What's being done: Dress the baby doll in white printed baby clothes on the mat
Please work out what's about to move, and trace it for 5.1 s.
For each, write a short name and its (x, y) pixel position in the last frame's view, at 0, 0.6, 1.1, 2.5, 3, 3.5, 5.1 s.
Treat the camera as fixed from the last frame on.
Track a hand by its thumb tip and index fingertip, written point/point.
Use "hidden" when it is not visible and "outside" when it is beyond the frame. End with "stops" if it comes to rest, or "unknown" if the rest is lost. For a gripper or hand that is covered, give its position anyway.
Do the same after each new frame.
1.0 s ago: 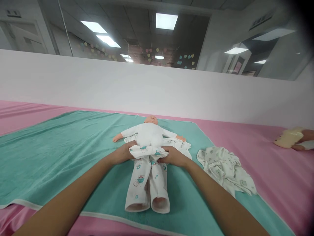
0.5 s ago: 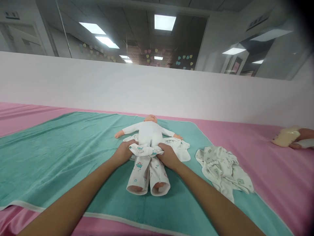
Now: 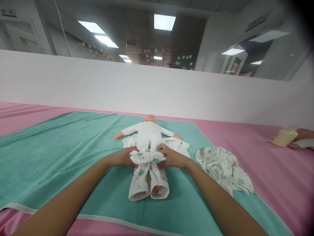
white baby pants with teal prints: (149, 172) (148, 162) (149, 169) (154, 171) (157, 171) (157, 180) (156, 201)
right hand: (158, 169)/(157, 160) (158, 150)/(160, 153) (160, 176)/(156, 151) (161, 184)/(159, 163) (163, 179)/(163, 163) (161, 180)/(161, 176) (179, 158)/(174, 160)

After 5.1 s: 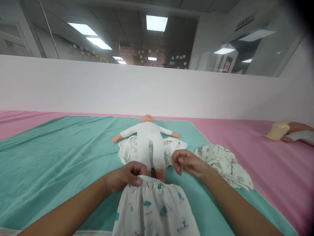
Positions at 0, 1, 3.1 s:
baby doll with white body: (149, 138) (148, 137) (69, 129)
white baby pants with teal prints: (154, 210) (125, 194) hidden
white baby top with teal prints: (170, 146) (130, 143) hidden
left hand: (142, 184)/(142, 183) (130, 150)/(129, 151) unknown
right hand: (178, 161)/(172, 162) (159, 132)/(155, 135) (103, 129)/(110, 124)

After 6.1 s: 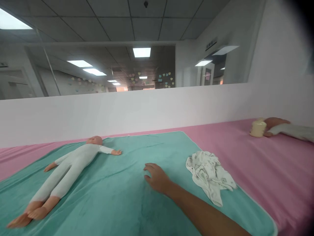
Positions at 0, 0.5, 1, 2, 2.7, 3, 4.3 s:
white long-sleeved baby shirt with pale prints: (206, 172) (205, 174) (192, 155) (151, 171) (161, 161) (159, 159) (141, 165)
right hand: (146, 175)/(144, 170) (196, 160)/(203, 159) (169, 120)/(176, 125) (147, 160)/(148, 159) unknown

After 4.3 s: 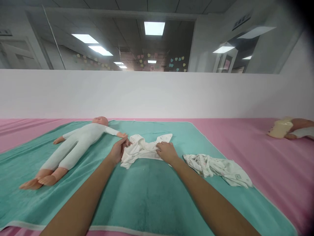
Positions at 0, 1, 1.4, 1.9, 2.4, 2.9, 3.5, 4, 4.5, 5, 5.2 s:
white long-sleeved baby shirt with pale prints: (145, 149) (147, 141) (147, 145) (150, 153) (150, 151) (152, 151) (148, 151) (148, 152) (154, 152) stops
left hand: (129, 136)/(129, 143) (122, 137)/(121, 137) (131, 143)/(132, 142) (129, 138)/(126, 141) (133, 144)/(135, 138) (149, 151)/(148, 146) (129, 150)/(124, 152) (115, 139)/(116, 136) (123, 148)/(128, 144) (115, 144)/(119, 142) (114, 143)/(118, 141)
right hand: (157, 150)/(156, 147) (167, 137)/(170, 135) (171, 138)/(172, 138) (169, 137)/(171, 138) (166, 144)/(163, 137) (153, 150)/(157, 143) (155, 150)/(156, 145) (155, 152)/(152, 147) (131, 175)/(129, 160) (141, 161)/(140, 164) (142, 159)/(142, 163)

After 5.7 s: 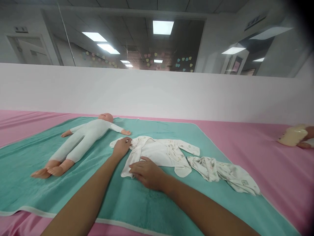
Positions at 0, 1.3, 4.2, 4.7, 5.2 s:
white long-sleeved baby shirt with pale prints: (156, 152) (156, 148) (152, 148) (156, 146) (155, 148)
left hand: (130, 140)/(132, 141) (150, 141)/(149, 139) (145, 140)/(145, 135) (148, 140)/(148, 132) (151, 142)/(150, 140)
right hand: (135, 175)/(129, 175) (166, 145)/(166, 136) (157, 144)/(159, 139) (163, 141)/(167, 135) (161, 141)/(165, 137)

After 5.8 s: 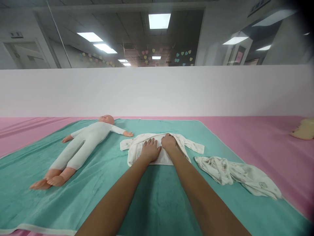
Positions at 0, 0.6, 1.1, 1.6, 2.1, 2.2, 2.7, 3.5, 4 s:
left hand: (161, 147)/(157, 141) (153, 138)/(150, 135) (158, 146)/(155, 140) (153, 150)/(150, 143) (155, 152)/(156, 149) (157, 153)/(158, 149) (160, 156)/(162, 152) stops
right hand: (163, 139)/(165, 138) (162, 137)/(167, 136) (160, 143)/(166, 138) (163, 153)/(167, 145) (167, 152)/(168, 148) (165, 154)/(166, 148) (194, 144)/(201, 143) (192, 140)/(192, 134) (181, 143)/(179, 138)

